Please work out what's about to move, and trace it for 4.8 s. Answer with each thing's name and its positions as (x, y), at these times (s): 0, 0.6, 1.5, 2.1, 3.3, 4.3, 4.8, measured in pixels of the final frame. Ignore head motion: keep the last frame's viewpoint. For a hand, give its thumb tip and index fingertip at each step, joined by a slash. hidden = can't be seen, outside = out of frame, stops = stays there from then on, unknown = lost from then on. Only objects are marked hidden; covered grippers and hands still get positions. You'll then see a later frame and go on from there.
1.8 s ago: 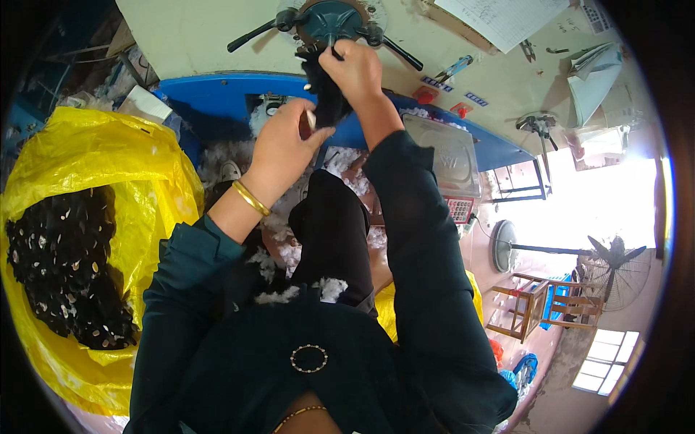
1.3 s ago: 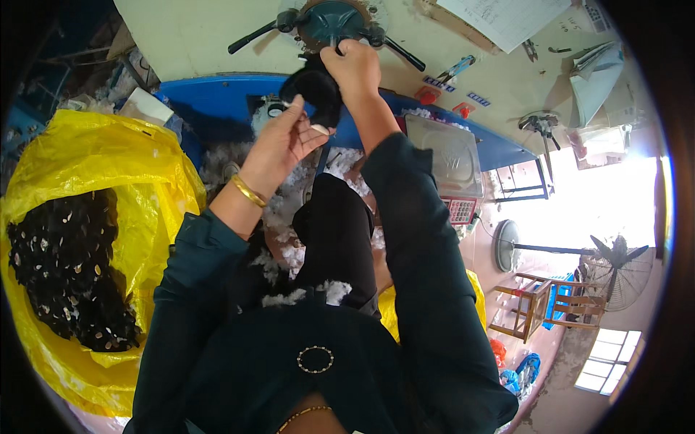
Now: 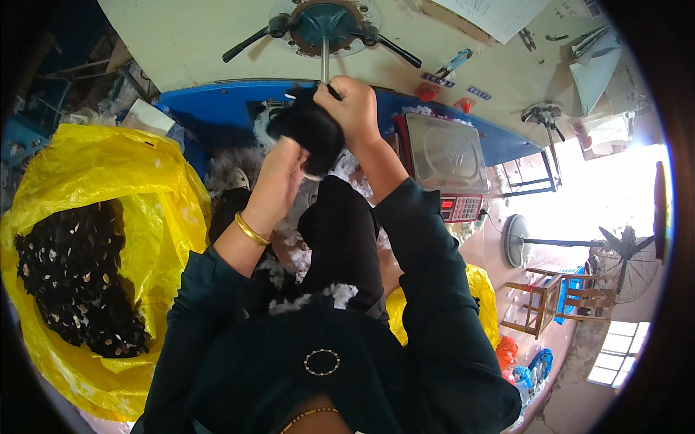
black plush cow toy: (311, 130) (320, 112) (324, 147) (337, 131) (433, 156) (341, 208) hidden
left hand: (291, 131)/(311, 129) (322, 140)/(314, 128) (288, 121)/(300, 120) (344, 133)/(340, 122) (261, 172)/(269, 170) (298, 226)/(299, 219) (104, 251)/(90, 250)
right hand: (318, 91)/(331, 99) (323, 84)/(339, 94) (327, 109)/(342, 123) (348, 158)/(338, 101) (428, 150)/(429, 145) (348, 220)/(348, 176) (431, 244)/(426, 225)

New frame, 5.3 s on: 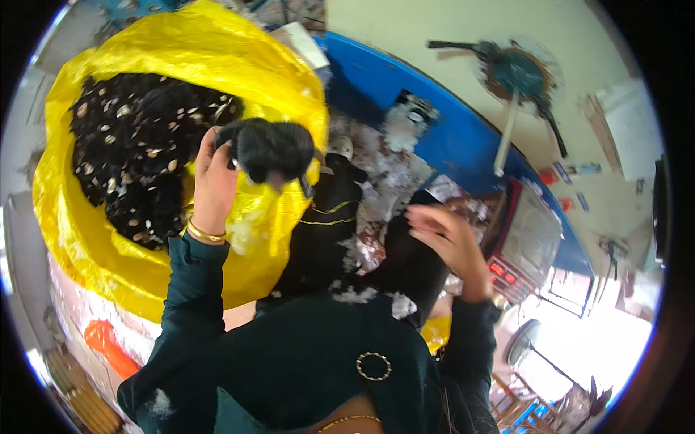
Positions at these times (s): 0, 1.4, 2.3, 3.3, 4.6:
black plush cow toy: (268, 150) (422, 189) (493, 128) (466, 142) (485, 131)
left hand: (234, 142)/(235, 129) (441, 209)/(437, 152) (487, 172)/(480, 151) (475, 173)/(469, 164) (466, 155)/(470, 145)
right hand: (420, 235)/(417, 212) (437, 188)/(435, 186) (502, 104)/(512, 116) (493, 127)/(500, 143) (500, 124)/(502, 132)

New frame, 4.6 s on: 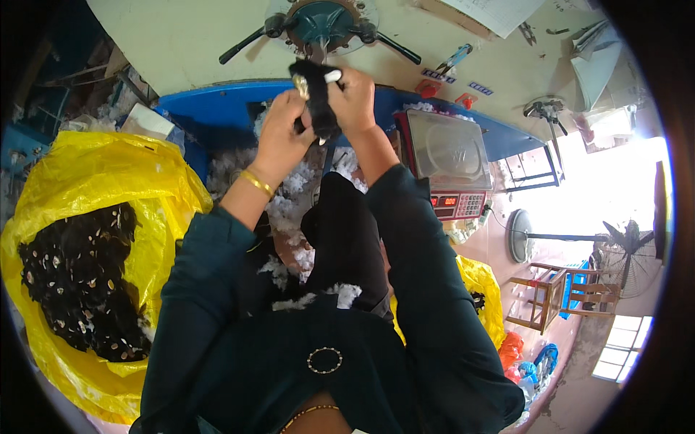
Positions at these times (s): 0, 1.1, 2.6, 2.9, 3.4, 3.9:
black plush cow toy: (316, 98) (341, 140) (345, 171) (447, 162) (447, 163) (330, 194)
left hand: (309, 132)/(303, 122) (335, 145)/(321, 130) (296, 176)/(298, 167) (254, 187)/(261, 186) (119, 211)/(108, 208) (130, 217)/(114, 209)
right hand: (324, 81)/(332, 87) (351, 116)/(346, 110) (348, 171)/(367, 119) (449, 148)/(451, 151) (472, 151)/(472, 161) (327, 205)/(328, 165)

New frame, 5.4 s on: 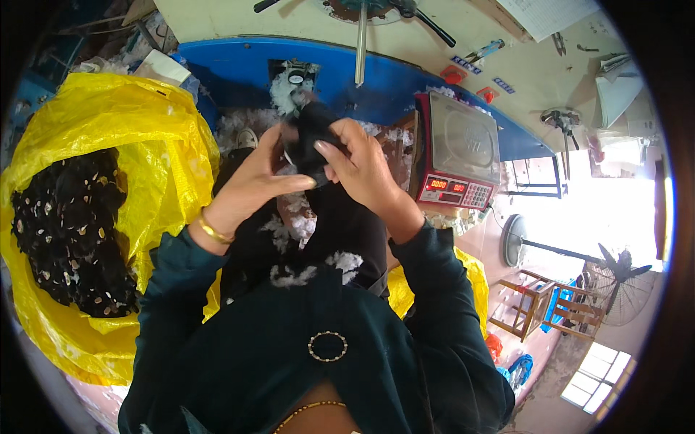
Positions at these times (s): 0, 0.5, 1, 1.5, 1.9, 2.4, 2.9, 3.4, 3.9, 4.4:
black plush cow toy: (311, 143) (338, 130) (347, 65) (349, 74) (340, 49) (331, 59) (331, 66) (344, 86) (342, 79) (340, 96)
left hand: (305, 151)/(312, 133) (325, 81)/(341, 98) (366, 100)/(337, 83) (356, 116)/(336, 93) (348, 63)/(352, 75) (357, 75)/(351, 76) (355, 64)/(357, 66) (351, 105)/(348, 90) (350, 113)/(343, 103) (309, 81)/(315, 72)
right hand: (314, 151)/(324, 142) (339, 113)/(361, 110) (349, 37)/(363, 37) (350, 42)/(367, 46) (357, 15)/(368, 25) (346, 34)/(363, 42) (348, 34)/(363, 43) (354, 60)/(370, 73) (357, 63)/(373, 74) (358, 66)/(379, 81)

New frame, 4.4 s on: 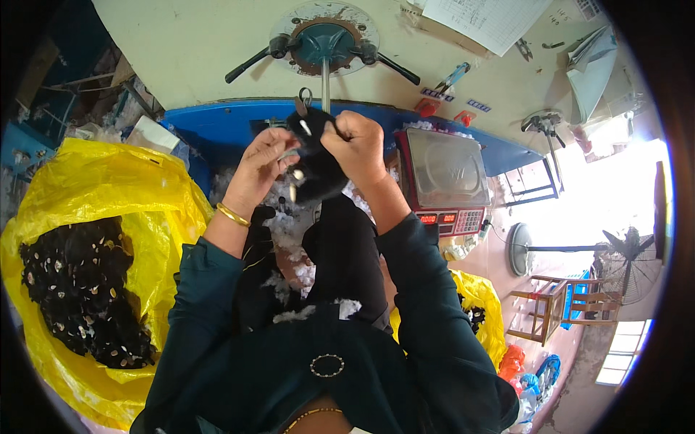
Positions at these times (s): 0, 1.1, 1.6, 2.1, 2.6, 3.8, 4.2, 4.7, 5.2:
black plush cow toy: (316, 155) (345, 163) (305, 156) (367, 174) (440, 170) hidden hidden hidden hidden
black plush cow toy: hidden hidden hidden hidden hidden (110, 250) (173, 243) (272, 221) (287, 210)
left hand: (284, 148)/(289, 137) (343, 153)/(326, 145) (294, 144)/(290, 136) (289, 181)/(293, 178) (260, 212)/(269, 213) (129, 262)/(115, 249) (147, 252)/(148, 252) (269, 252)/(252, 220) (273, 196)/(282, 175)
right hand: (327, 126)/(348, 138) (345, 165)/(334, 123) (297, 163)/(336, 105) (371, 179)/(384, 141) (480, 168)/(479, 181) (445, 248)/(448, 229) (283, 262)/(271, 257) (293, 218)/(289, 217) (285, 236)/(295, 224)

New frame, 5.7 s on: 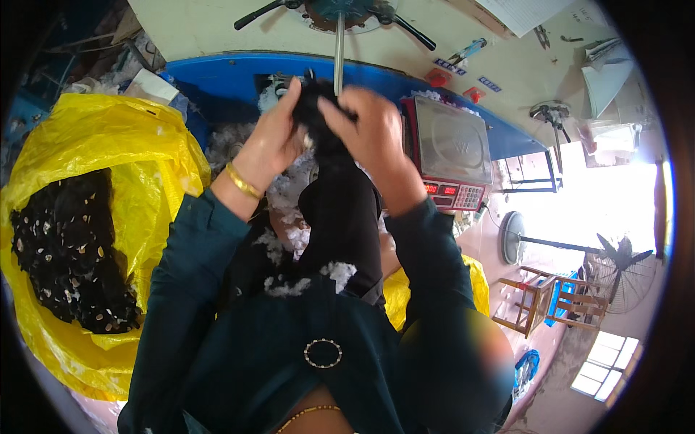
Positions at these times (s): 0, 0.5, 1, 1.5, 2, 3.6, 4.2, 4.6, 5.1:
black plush cow toy: (323, 119) (331, 84) (319, 63) (317, 68) (333, 105) (326, 110) (348, 113) (347, 115) (331, 114)
left hand: (295, 84)/(321, 90) (341, 124)/(323, 107) (305, 65)/(313, 80) (332, 75)/(330, 78) (327, 111)/(320, 112) (308, 113)/(303, 98) (359, 122)/(344, 102) (342, 108)/(336, 98) (332, 117)/(315, 94)
right hand: (323, 110)/(339, 108) (330, 55)/(343, 55) (327, 26)/(338, 31) (324, 42)/(337, 45) (335, 77)/(354, 86) (337, 77)/(354, 87) (345, 134)/(346, 79) (343, 131)/(342, 72) (318, 131)/(348, 62)

